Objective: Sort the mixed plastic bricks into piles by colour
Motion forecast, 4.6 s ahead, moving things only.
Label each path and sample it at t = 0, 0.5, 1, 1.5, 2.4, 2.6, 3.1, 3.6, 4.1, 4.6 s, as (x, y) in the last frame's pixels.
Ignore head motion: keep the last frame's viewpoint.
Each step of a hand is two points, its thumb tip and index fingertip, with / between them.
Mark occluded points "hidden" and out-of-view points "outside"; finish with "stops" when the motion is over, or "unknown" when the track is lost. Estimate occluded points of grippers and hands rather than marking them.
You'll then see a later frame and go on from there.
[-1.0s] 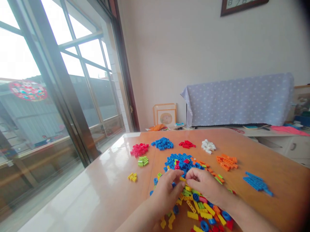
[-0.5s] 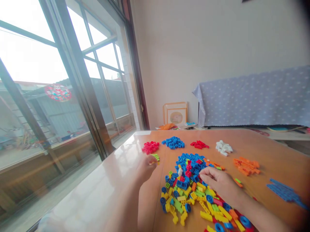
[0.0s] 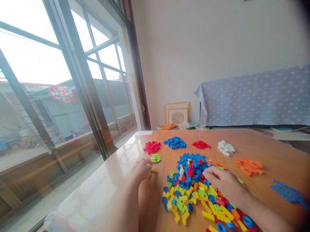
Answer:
small orange brick: hidden hidden hidden hidden hidden (239, 159) (247, 163) hidden hidden hidden
left hand: (152, 167)/(153, 166) (154, 169)/(156, 167) (192, 196)/(189, 169) (185, 176)/(189, 171) (187, 175)/(190, 168) (186, 173)/(187, 167) (187, 173)/(188, 167) (188, 175)/(189, 167) (193, 184)/(194, 169) (188, 178)/(194, 173)
right hand: (205, 174)/(206, 180) (210, 171)/(210, 177) (210, 179)/(209, 174) (211, 180)/(206, 179) (210, 171)/(209, 173) (238, 159)/(239, 162) (249, 162)/(251, 159) (233, 169)/(233, 172) (212, 179)/(204, 172) (218, 177)/(219, 177)

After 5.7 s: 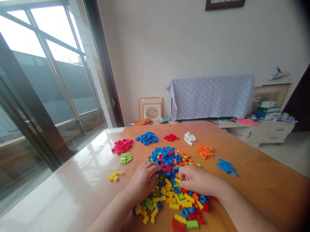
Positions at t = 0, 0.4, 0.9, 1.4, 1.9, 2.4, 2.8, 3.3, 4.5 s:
thin yellow brick: hidden hidden (174, 176) (167, 176) (165, 175) (142, 160) (117, 179) stops
left hand: (158, 174)/(164, 171) (160, 178)/(166, 177) (161, 178)/(166, 177) (164, 176)/(163, 182) (162, 177)/(162, 178) (137, 164)/(138, 165) (113, 185)/(116, 183) (115, 184)/(114, 182) (118, 181)/(121, 173)
right hand: (184, 184)/(184, 183) (182, 181)/(182, 183) (179, 177)/(179, 178) (171, 179)/(172, 181) (170, 177)/(170, 179) (179, 163)/(175, 162) (182, 163)/(180, 164) (186, 162)/(183, 161) (188, 161)/(184, 162)

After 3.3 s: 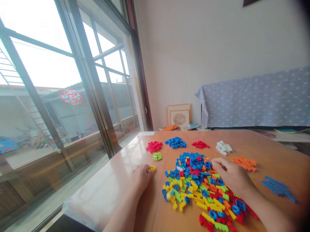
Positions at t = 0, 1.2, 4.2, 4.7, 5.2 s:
left hand: (151, 172)/(150, 171) (153, 170)/(155, 165) unknown
right hand: (214, 165)/(212, 166) (216, 164)/(213, 166) (222, 162)/(220, 165) (210, 170)/(206, 163) (214, 167)/(209, 166)

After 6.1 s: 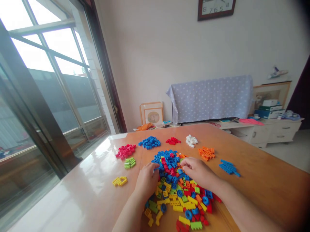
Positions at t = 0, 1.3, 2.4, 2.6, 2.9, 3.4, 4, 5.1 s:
left hand: (157, 171)/(160, 167) (152, 169)/(153, 168) (144, 168)/(148, 164) (145, 169)/(148, 165) (156, 168)/(154, 164) (164, 177)/(159, 166) (161, 173)/(160, 166) (160, 172)/(160, 167)
right hand: (185, 168)/(182, 169) (161, 149)/(159, 147) unknown

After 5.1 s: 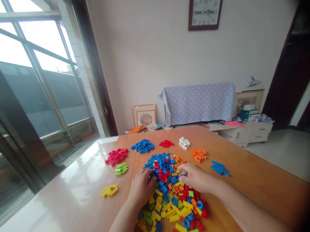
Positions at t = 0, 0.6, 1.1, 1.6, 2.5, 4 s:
left hand: (154, 178)/(154, 172) (154, 175)/(157, 171) (168, 191)/(170, 179) (163, 184)/(169, 181) (162, 179)/(165, 177) (163, 182)/(166, 178)
right hand: (182, 179)/(179, 173) (173, 174)/(170, 175) (182, 175)/(178, 176) (189, 164)/(187, 165) (183, 168)/(184, 169) (200, 151)/(199, 149)

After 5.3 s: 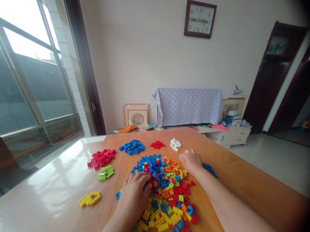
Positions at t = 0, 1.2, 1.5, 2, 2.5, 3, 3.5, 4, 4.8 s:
small blue brick: hidden hidden hidden hidden hidden hidden (160, 167) (154, 157) (142, 151)
left hand: (150, 183)/(153, 179) (137, 176)/(141, 173) (127, 174)/(131, 170) (132, 182)/(134, 176) (137, 182)/(138, 176) (137, 181)/(138, 175) (141, 179)/(144, 173) (135, 179)/(135, 175) (133, 177)/(134, 177)
right hand: (182, 158)/(182, 162) (192, 155)/(191, 152) (189, 156)/(187, 155) (169, 172)/(165, 171) (167, 169)/(163, 161) (168, 169)/(163, 167) (163, 170)/(160, 167) (156, 160)/(155, 158) (142, 150)/(144, 148)

